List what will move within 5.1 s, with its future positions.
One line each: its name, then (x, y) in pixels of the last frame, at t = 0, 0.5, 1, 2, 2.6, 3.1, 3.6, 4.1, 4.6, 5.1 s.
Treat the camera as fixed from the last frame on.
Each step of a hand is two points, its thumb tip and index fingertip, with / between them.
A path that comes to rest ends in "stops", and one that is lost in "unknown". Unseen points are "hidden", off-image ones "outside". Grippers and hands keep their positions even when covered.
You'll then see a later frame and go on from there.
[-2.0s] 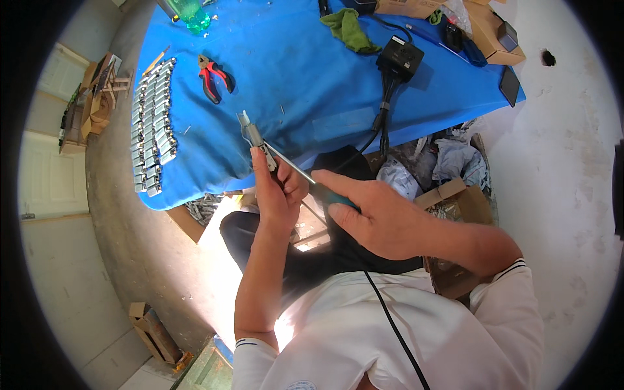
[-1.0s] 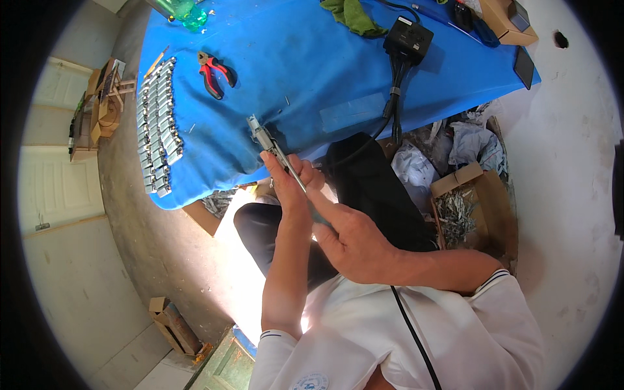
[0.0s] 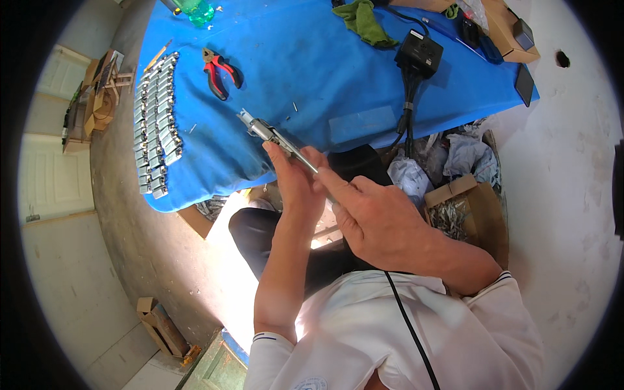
screwdriver with a dark green handle: (322, 178) (321, 163) (334, 136) (318, 151) (341, 129) (323, 128) (326, 121) (333, 103) (340, 137) (330, 107)
silver metal hinge with a thin rod: (263, 132) (268, 113) (280, 112) (280, 112) (280, 112) (280, 112) (271, 127) (283, 123) (269, 142) (258, 124)
left hand: (265, 145)/(306, 166) (282, 134)/(328, 145) (282, 153)/(299, 169) (256, 104)/(254, 122) (257, 119)/(265, 135) (220, 111)/(235, 135) (273, 64)/(279, 91) (299, 66)/(299, 98) (231, 101)/(256, 123) (205, 106)/(231, 119)
right hand: (342, 215)/(331, 170) (343, 195)/(330, 156) (363, 160)/(345, 135) (340, 181)/(328, 152) (369, 143)/(350, 126) (366, 136)/(360, 130) (366, 129)/(360, 123) (384, 104)/(350, 99) (382, 141)/(354, 137) (382, 108)/(348, 101)

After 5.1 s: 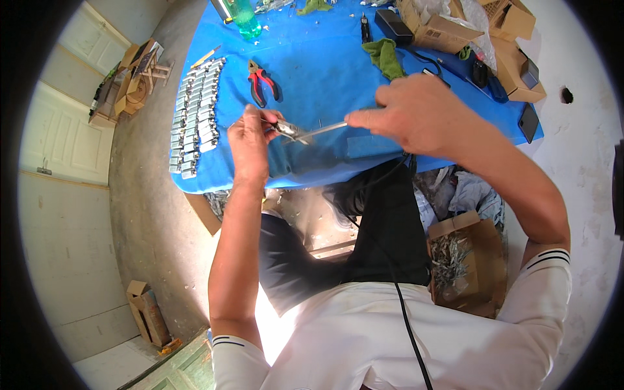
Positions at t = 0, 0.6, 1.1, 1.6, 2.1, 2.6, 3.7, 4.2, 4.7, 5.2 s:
screwdriver with a dark green handle: (349, 123) (352, 149) (347, 156) (341, 166) (333, 158) (338, 143) (339, 154) (344, 149) (345, 145) (368, 91)
silver metal hinge with a thin rod: (290, 131) (285, 134) (283, 134) (282, 135) (277, 144) (279, 140) (282, 150) (280, 154) (279, 149) (275, 133)
left hand: (250, 106)/(268, 122) (253, 105)/(271, 122) (252, 103)/(268, 121) (253, 103)/(264, 122) (238, 120)/(248, 135) (246, 119)/(244, 140) (263, 134)/(258, 157) (260, 136)/(256, 161) (259, 131)/(255, 154) (258, 126)/(250, 144)
right hand: (389, 128)/(363, 119) (371, 160)/(354, 144) (366, 169)/(351, 151) (363, 178)/(347, 160) (361, 171)/(346, 155) (361, 149)/(353, 140) (362, 156)/(351, 148) (366, 149)/(347, 140) (365, 141)/(344, 127) (383, 102)/(377, 85)

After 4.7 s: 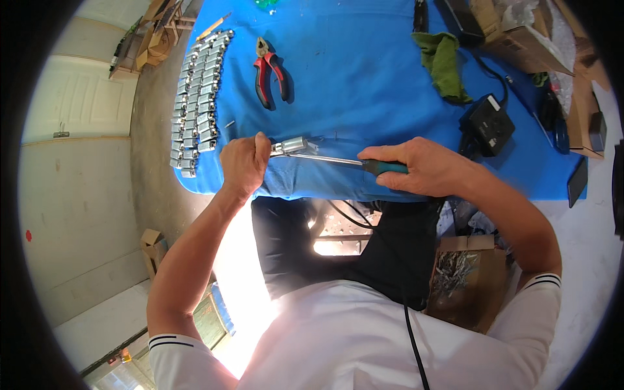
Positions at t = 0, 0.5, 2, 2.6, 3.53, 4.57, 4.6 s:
screwdriver with a dark green handle: (365, 164) (410, 104) (391, 100) stops
silver metal hinge with a thin rod: (290, 147) (287, 129) (237, 116) (241, 115) (267, 131) (332, 245) (329, 248)
left hand: (263, 133)/(258, 156) (263, 124)/(255, 140) (222, 120)/(236, 132) (236, 123)/(242, 126) (247, 131)/(250, 154) (301, 226)/(302, 240) (299, 228)/(301, 242)
right hand: (387, 177)/(364, 154) (422, 132)/(421, 101) (470, 240)/(469, 229) (504, 294)/(500, 292) outside (342, 238)/(332, 237) (337, 243)/(329, 241)

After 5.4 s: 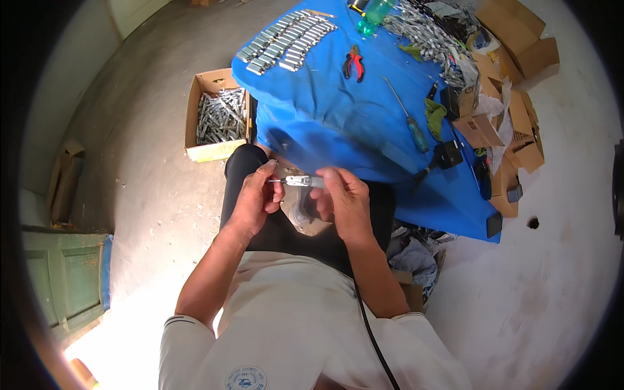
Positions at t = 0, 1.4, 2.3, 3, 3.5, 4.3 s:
silver metal hinge with a thin rod: (302, 181) (276, 182) (291, 176) (303, 188) (298, 191) (296, 191)
left hand: (269, 160)/(273, 180) (248, 158)/(258, 177) (256, 155)/(268, 175) (273, 164)/(278, 184) (270, 169)/(275, 185) (265, 171)/(270, 186)
right hand: (330, 170)/(319, 175) (295, 191)/(292, 178) (306, 187)/(308, 172) (313, 198)/(318, 186) (309, 202)/(312, 186) (304, 201)/(306, 183)

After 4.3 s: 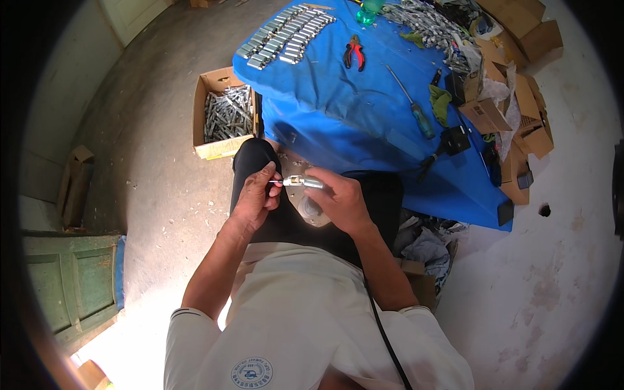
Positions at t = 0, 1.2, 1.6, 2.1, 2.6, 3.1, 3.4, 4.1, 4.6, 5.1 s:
silver metal hinge with a thin rod: (301, 181) (297, 180) (298, 181) (300, 181) (293, 187) (292, 194) (293, 197) (296, 184) (296, 189) (290, 184)
left hand: (270, 163)/(276, 178) (271, 162)/(275, 177) (273, 162)/(277, 178) (274, 160)/(278, 178) (280, 151)/(289, 174) (280, 152)/(287, 179) (281, 149)/(290, 178) (278, 145)/(286, 172) (279, 146)/(287, 173) (281, 149)/(291, 178)
right hand: (309, 190)/(310, 173) (317, 175)/(314, 198) (319, 173)/(312, 192) (325, 169)/(313, 192) (313, 178)/(298, 208) (302, 193)/(289, 210) (298, 205)/(290, 217) (302, 198)/(296, 202) (314, 196)/(291, 200) (310, 200)/(303, 197)

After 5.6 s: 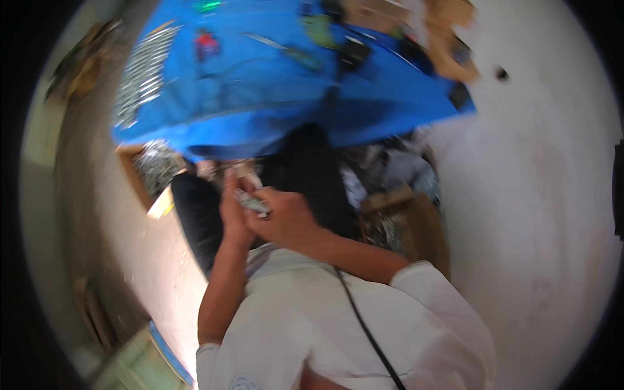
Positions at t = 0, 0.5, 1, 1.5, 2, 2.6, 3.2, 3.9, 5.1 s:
silver metal hinge with a thin rod: (253, 203) (285, 202) (318, 219) (355, 215) (373, 205) (283, 183) (250, 189) (250, 195) (248, 201)
left hand: (222, 163)/(236, 179) (278, 172)/(282, 198) (299, 171)/(304, 202) (309, 180)/(303, 208) (294, 179)/(290, 204) (267, 180)/(281, 203) (241, 187)/(262, 190) (237, 185)/(258, 191) (237, 187)/(254, 193)
right hand: (246, 202)/(250, 189) (286, 214)/(289, 215) (317, 225)/(319, 227) (356, 220)/(350, 224) (371, 208)/(366, 206) (289, 196)/(286, 184) (252, 201)/(255, 191) (255, 206)/(249, 195) (255, 208)/(250, 199)

